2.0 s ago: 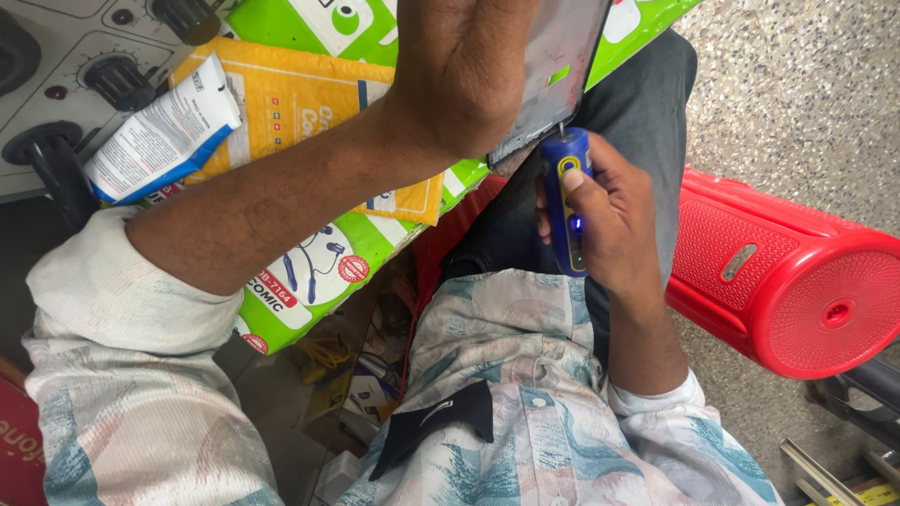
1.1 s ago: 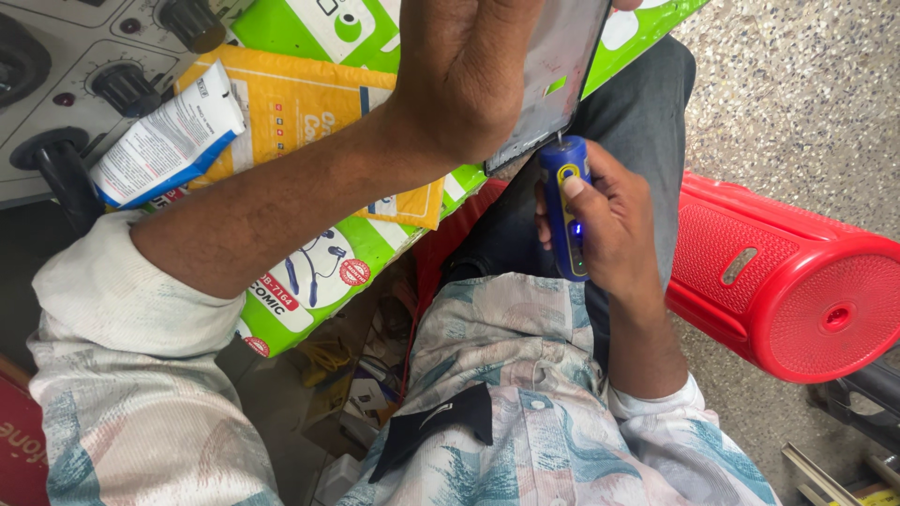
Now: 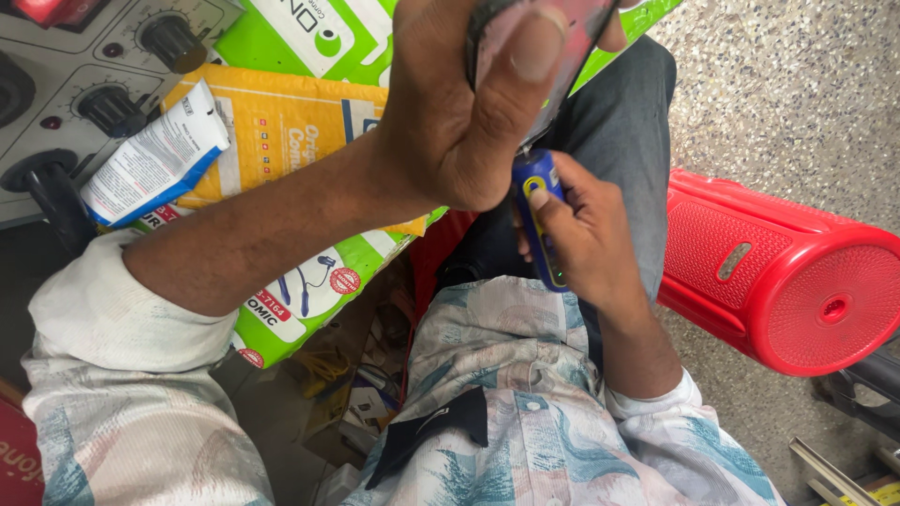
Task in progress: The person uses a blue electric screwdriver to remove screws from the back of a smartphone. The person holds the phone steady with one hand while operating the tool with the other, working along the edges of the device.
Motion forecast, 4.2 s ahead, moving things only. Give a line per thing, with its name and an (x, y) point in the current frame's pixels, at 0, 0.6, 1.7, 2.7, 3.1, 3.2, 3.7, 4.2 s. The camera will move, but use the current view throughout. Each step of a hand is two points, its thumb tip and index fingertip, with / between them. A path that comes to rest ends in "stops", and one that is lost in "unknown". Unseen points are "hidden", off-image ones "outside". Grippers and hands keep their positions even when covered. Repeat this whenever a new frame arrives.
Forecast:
blue electric screwdriver: (541, 221) (552, 224) (534, 240) (530, 240) (531, 241) (537, 237) (530, 240) (537, 232)
gray smartphone frame with black rim: (551, 59) (560, 59) (582, 138) (579, 112) (568, 79) (561, 73) (544, 73) (545, 63)
left hand: (536, 45)/outside (561, 105)/outside (525, 239)/(640, 53) (539, 207)/(638, 32) (535, 182)/(621, 10) (537, 171)/(605, 4) (528, 146)/(571, 1) (535, 125)/outside
right hand: (533, 188)/(518, 186) (542, 183)/(523, 182) (518, 206)/(506, 198) (520, 209)/(511, 207) (523, 191)/(507, 213) (529, 186)/(508, 197) (520, 195)/(501, 198) (530, 181)/(509, 180)

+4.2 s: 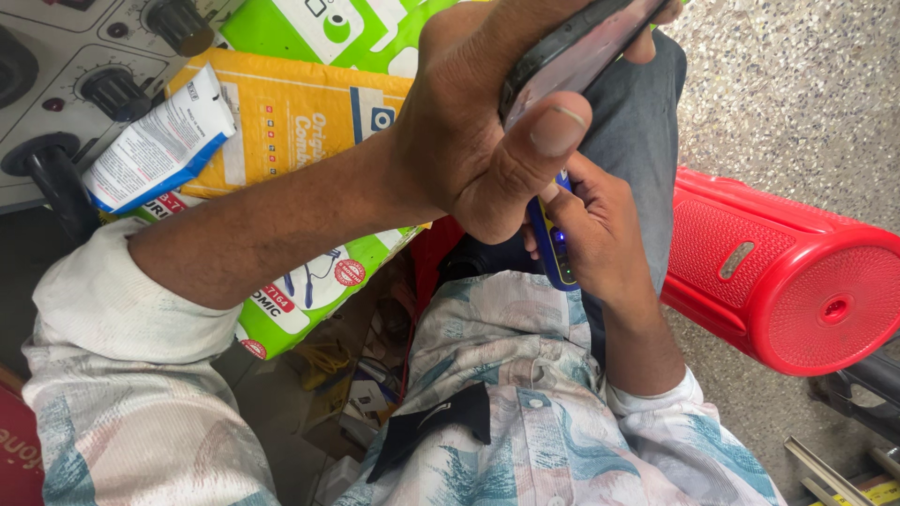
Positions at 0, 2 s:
blue electric screwdriver: (551, 229) (526, 247)
gray smartphone frame with black rim: (579, 56) (564, 33)
left hand: (566, 119)/outside (557, 79)/(619, 19)
right hand: (546, 177)/(523, 176) (514, 212)/(495, 209)

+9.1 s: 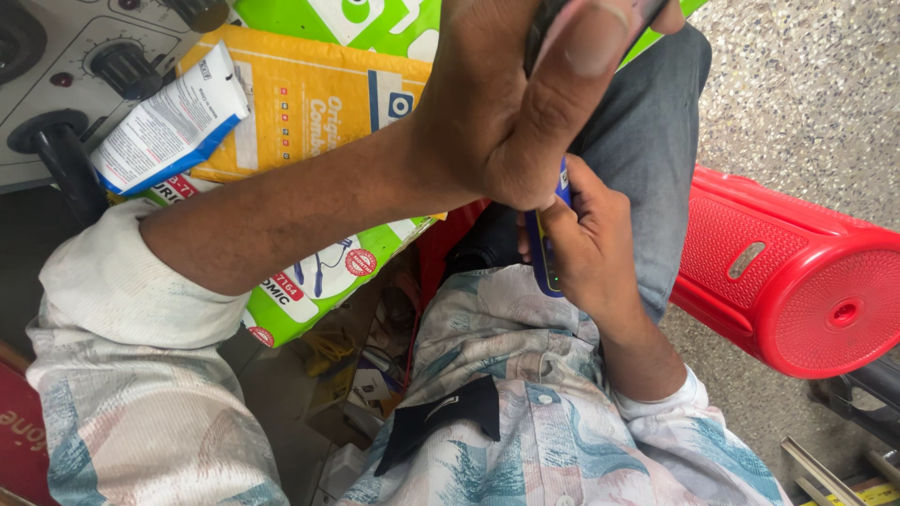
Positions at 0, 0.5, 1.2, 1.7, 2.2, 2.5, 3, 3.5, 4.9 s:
blue electric screwdriver: (546, 229) (523, 232) (525, 243) (527, 258) (529, 242) (525, 244) (537, 228) (537, 225) (631, 185)
gray smartphone frame with black rim: (591, 20) (595, 20) (601, 21) (621, 57) (604, 37) (604, 35) (596, 45) (576, 55) (564, 36)
right hand: (538, 196)/(517, 183) (520, 205)/(504, 183) (520, 212)/(511, 213) (517, 208)/(512, 220) (521, 201)/(510, 199) (518, 211)/(506, 218) (532, 200)/(511, 180) (532, 201)/(513, 176) (616, 158)/(650, 110)

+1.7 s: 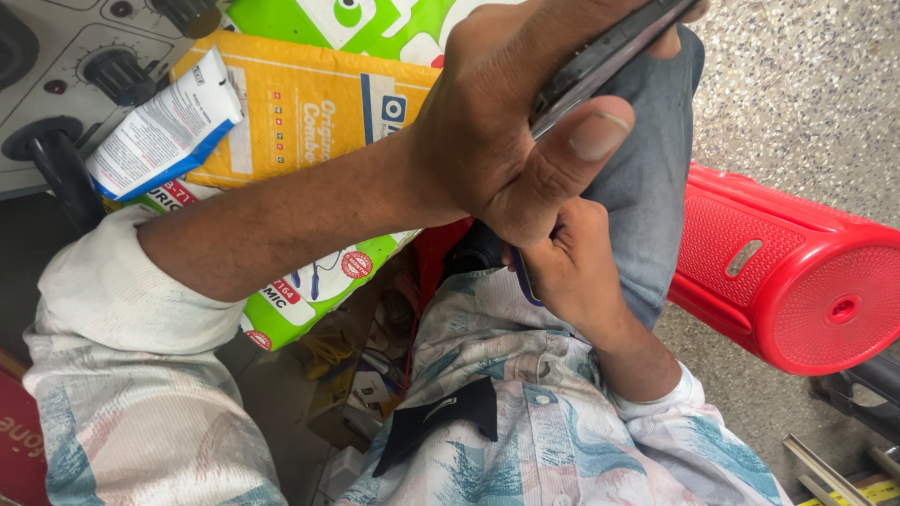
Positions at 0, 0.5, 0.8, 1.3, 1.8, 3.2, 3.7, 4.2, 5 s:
blue electric screwdriver: (523, 259) (524, 243) (520, 244) (532, 228) (532, 226) (624, 184) (837, 93) (667, 169) (653, 158)
gray smartphone frame with black rim: (607, 59) (590, 39) (590, 37) (583, 47) (565, 57) (554, 38) (644, 54) (644, 46) (644, 29)
left hand: (596, 125)/outside (594, 101)/outside (594, 100)/outside (566, 11)/(610, 1) outside/(607, 7) outside (584, 10)/outside unknown
right hand: (512, 209)/(507, 221) (516, 202)/(505, 200) (513, 211)/(502, 219) (527, 200)/(506, 181) (527, 201)/(508, 177) (609, 157)/(642, 110) (773, 67)/(861, 39) (716, 132)/(669, 89) (670, 129)/(630, 92)

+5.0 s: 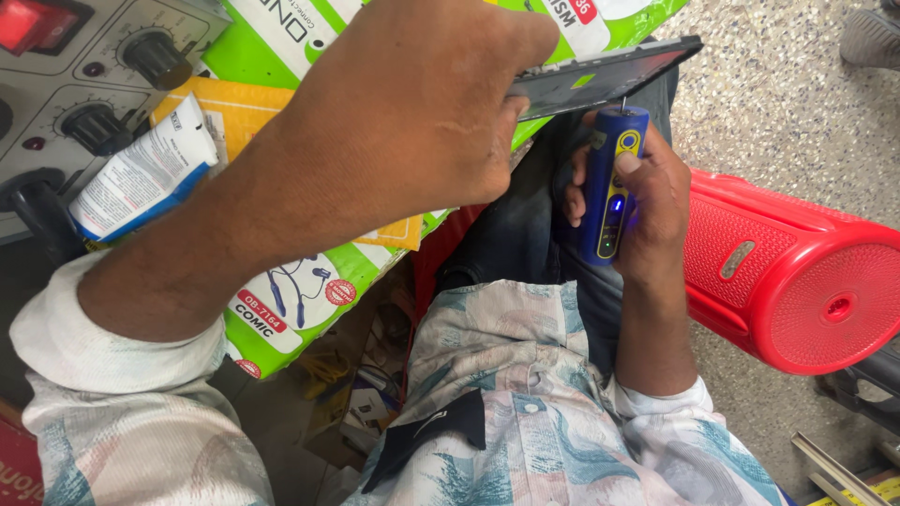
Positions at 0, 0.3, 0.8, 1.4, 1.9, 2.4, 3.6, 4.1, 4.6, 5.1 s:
blue electric screwdriver: (613, 184) (592, 195) (607, 187) (569, 203) (584, 201) (629, 188) (588, 256) (597, 255) (600, 253) (603, 253)
gray smartphone frame with black rim: (577, 84) (582, 91) (579, 90) (593, 95) (601, 105) (604, 96) (459, 147) stops
left hand: (519, 111)/(522, 74) (503, 129)/(515, 93) (517, 122)/(510, 95) (522, 132)/(511, 111) (515, 159)/(536, 111) (519, 141)/(527, 107) (451, 148)/(484, 74) (441, 144)/(485, 93) stops
right hand: (625, 159)/(590, 122) (607, 163)/(571, 132) (622, 153)/(589, 123) (575, 176)/(546, 139) (592, 170)/(567, 140) (637, 158)/(613, 124) (578, 242)/(555, 228) (576, 237)/(560, 232) (582, 234)/(568, 233) (583, 239)/(575, 242)

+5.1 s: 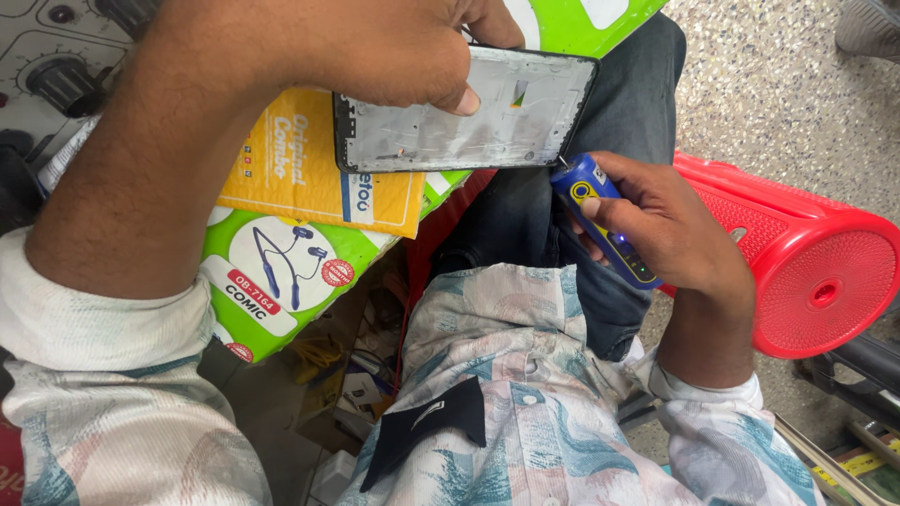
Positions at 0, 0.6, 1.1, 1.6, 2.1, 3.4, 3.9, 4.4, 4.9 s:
left hand: (443, 104)/(492, 49) (454, 102)/(500, 50) (447, 100)/(502, 48) (447, 103)/(502, 53) (449, 98)/(508, 52) (466, 97)/(508, 45) (469, 95)/(503, 46) (469, 95)/(501, 45) (471, 98)/(511, 49)

